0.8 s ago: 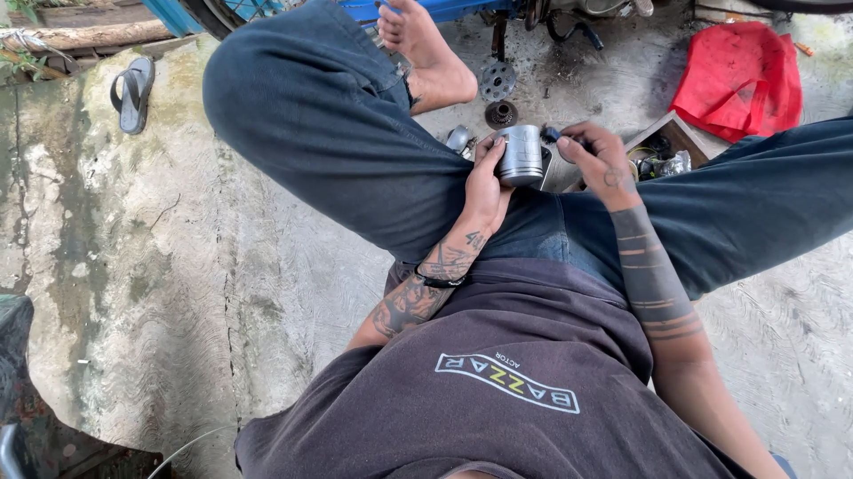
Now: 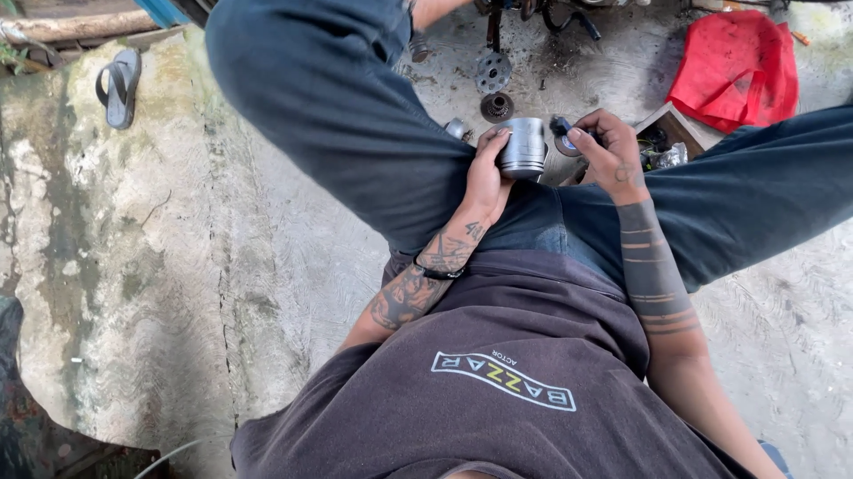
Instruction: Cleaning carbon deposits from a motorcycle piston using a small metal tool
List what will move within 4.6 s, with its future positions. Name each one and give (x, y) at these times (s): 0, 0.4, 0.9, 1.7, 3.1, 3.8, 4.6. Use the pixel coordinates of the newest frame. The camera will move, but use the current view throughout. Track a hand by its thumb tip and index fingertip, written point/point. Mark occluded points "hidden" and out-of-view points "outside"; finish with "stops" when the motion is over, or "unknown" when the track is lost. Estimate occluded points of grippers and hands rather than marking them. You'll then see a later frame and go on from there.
silver motorcycle piston: (522, 148) (522, 143) (516, 142) (541, 103) (524, 134) (527, 140) (511, 135)
small dark metal scraping tool: (561, 126) (563, 130) (550, 134) (577, 106) (555, 128) (558, 131) (547, 125)
left hand: (506, 129)/(504, 130) (505, 126)/(506, 128) (501, 124)/(503, 127) (525, 85)/(531, 69) (504, 117)/(511, 121) (507, 123)/(512, 125) (492, 119)/(501, 117)
right hand: (573, 125)/(574, 130) (578, 127)/(574, 137) (560, 132)/(562, 140) (589, 111)/(593, 125) (564, 125)/(567, 131) (570, 129)/(571, 135) (557, 123)/(562, 128)

